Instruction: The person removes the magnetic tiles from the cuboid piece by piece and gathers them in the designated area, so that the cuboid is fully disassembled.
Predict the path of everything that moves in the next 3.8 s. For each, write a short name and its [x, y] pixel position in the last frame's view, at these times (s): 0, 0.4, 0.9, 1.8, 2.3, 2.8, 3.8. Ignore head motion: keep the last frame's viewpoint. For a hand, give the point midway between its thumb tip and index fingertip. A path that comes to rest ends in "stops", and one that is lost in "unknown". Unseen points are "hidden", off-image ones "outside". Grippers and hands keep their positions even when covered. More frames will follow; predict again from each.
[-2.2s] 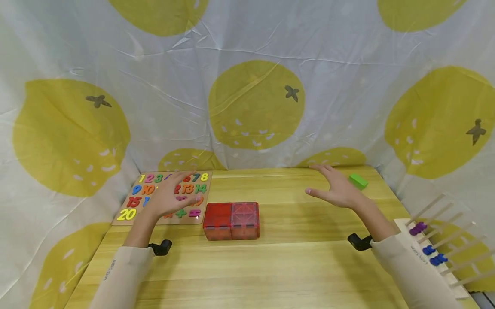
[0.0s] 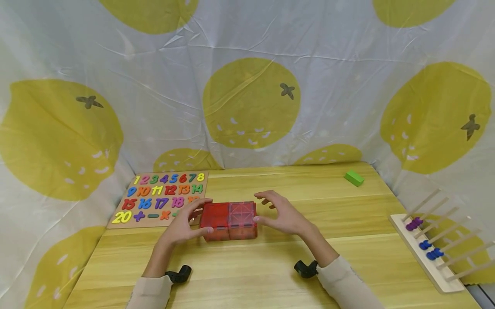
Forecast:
pink translucent square magnetic tile: [241, 213] [241, 213] [241, 213] [241, 213] [241, 213] [241, 213] [271, 187]
right hand: [249, 208] [242, 212] [237, 213] [233, 215] [233, 216] [232, 215] [263, 188]

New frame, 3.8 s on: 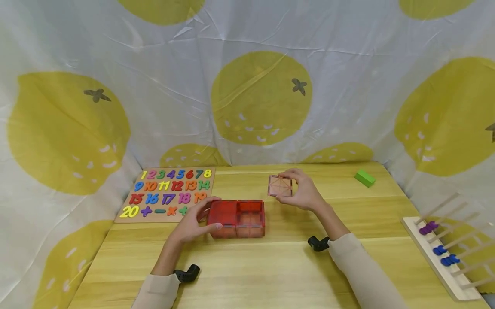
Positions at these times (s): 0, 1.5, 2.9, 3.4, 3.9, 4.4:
pink translucent square magnetic tile: [280, 186] [285, 176] stops
right hand: [272, 187] [279, 177] [279, 203] [267, 215] [260, 217] [259, 217]

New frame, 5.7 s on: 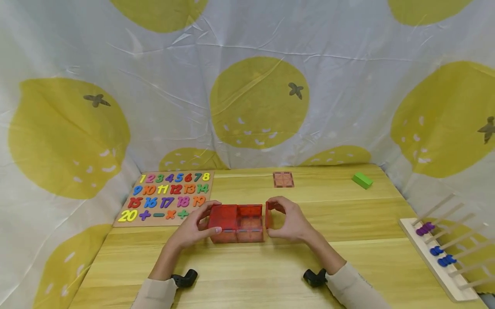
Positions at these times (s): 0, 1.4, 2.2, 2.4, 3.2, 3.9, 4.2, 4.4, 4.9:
red square magnetic tile: [268, 216] [307, 183] stops
right hand: [262, 217] [301, 184] [301, 186] [301, 185] [292, 194] [265, 217] [257, 226] [254, 229] [250, 231]

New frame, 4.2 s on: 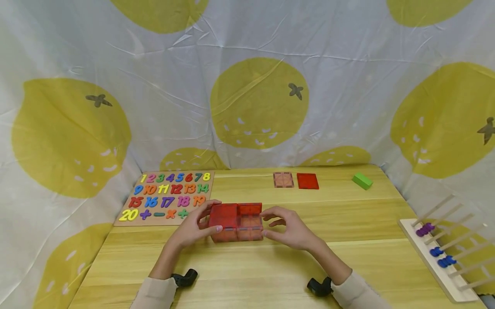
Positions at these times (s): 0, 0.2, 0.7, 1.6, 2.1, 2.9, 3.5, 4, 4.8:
pink translucent square magnetic tile: [250, 234] [250, 234] [250, 235] [250, 235] [251, 235] [272, 227] [287, 208] [310, 197] [334, 189]
right hand: [257, 226] [253, 228] [249, 231] [243, 232] [245, 232] [255, 230] [286, 207] [311, 196] [335, 189]

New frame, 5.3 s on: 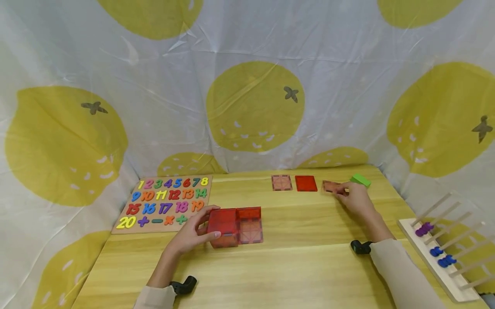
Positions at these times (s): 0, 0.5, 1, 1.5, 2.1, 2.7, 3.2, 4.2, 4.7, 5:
right hand: [332, 194] [332, 194] [332, 192] [326, 190] [304, 195] [267, 203] [254, 206] [242, 210] stops

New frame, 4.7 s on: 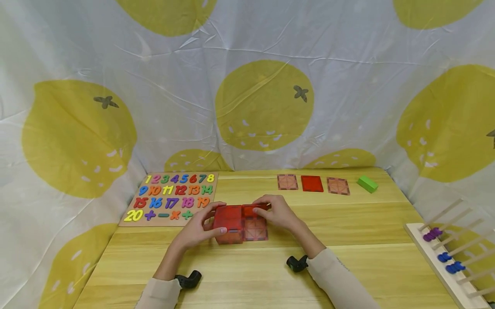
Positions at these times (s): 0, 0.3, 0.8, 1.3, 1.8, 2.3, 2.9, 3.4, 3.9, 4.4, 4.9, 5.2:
red square magnetic tile: [254, 210] [256, 208] [266, 202] [282, 199] [291, 201] stops
right hand: [248, 209] [249, 207] [263, 199] [281, 196] [291, 199] [293, 204] [294, 202] [290, 204] [275, 212] [257, 220] [249, 224] [245, 226]

